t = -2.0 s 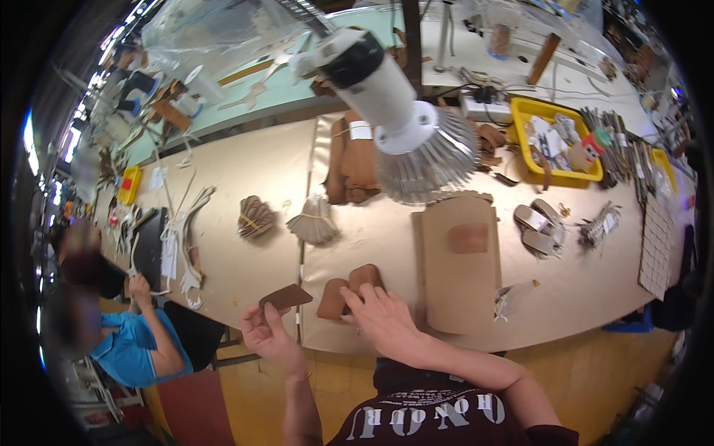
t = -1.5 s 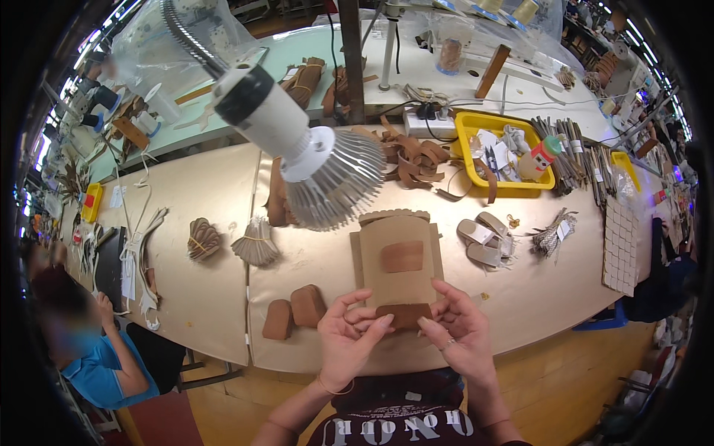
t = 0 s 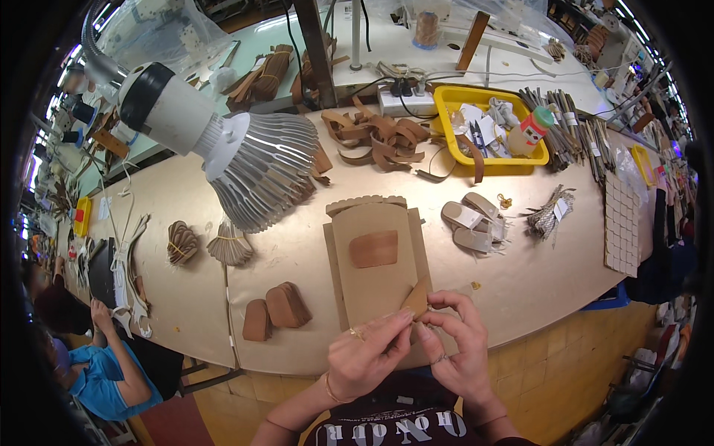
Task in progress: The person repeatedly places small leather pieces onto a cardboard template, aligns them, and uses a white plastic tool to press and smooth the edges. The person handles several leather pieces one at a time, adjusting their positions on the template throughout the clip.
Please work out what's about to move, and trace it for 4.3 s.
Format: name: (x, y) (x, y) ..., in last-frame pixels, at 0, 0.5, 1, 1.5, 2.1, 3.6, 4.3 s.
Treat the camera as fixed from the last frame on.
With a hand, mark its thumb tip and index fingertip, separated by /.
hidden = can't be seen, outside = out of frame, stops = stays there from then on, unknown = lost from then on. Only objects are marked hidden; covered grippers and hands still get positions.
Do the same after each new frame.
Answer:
brown leather piece: (416, 299) (418, 296) (415, 306) (418, 299) (407, 328) hidden (392, 326)
left hand: (404, 328)/(406, 311) (406, 332)/(410, 311) (403, 334)/(391, 297) (405, 333)/(405, 309) (384, 326)/(366, 307) (369, 334)/(374, 325) (373, 337)/(357, 306)
right hand: (421, 332)/(423, 321) (423, 330)/(425, 318) (419, 336)/(421, 326) (421, 334)/(424, 324) (422, 343)/(427, 335) (417, 353)/(430, 342) (400, 325)/(398, 305)

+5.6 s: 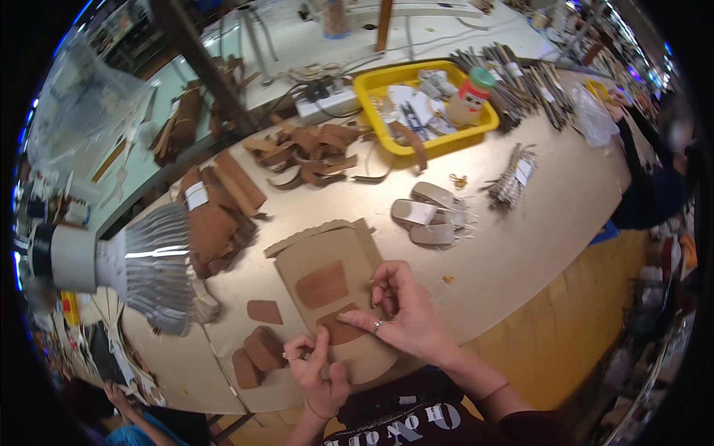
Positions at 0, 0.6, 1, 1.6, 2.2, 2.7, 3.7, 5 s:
grey-beige rounded flat piece: (426, 302) (426, 302) (421, 306) (430, 291) (451, 297) (467, 270) (351, 283) (333, 282)
left hand: (341, 359)/(322, 327) (332, 379)/(294, 338) (393, 402)/(392, 401) (442, 344)/(442, 318) (446, 338)/(439, 314) (454, 356)/(439, 320) (288, 284)/(287, 274) (325, 321)/(315, 303)
right hand: (350, 316)/(373, 282) (434, 310)/(440, 284) (420, 324)/(432, 301) (437, 307)/(447, 297) (463, 292)/(457, 294) (478, 277)/(470, 282) (373, 275)/(373, 265) (333, 291)/(334, 251)

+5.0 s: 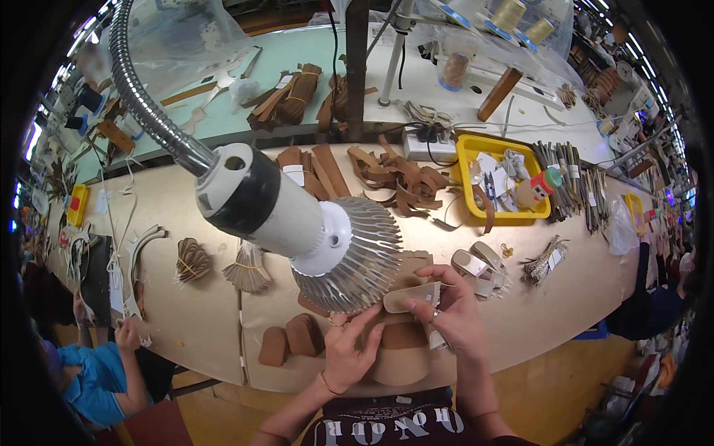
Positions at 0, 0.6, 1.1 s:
grey-beige rounded flat piece: (411, 298) (428, 293) (408, 297)
right hand: (406, 304)/(416, 273) (427, 293)/(433, 273) (407, 294)/(413, 282)

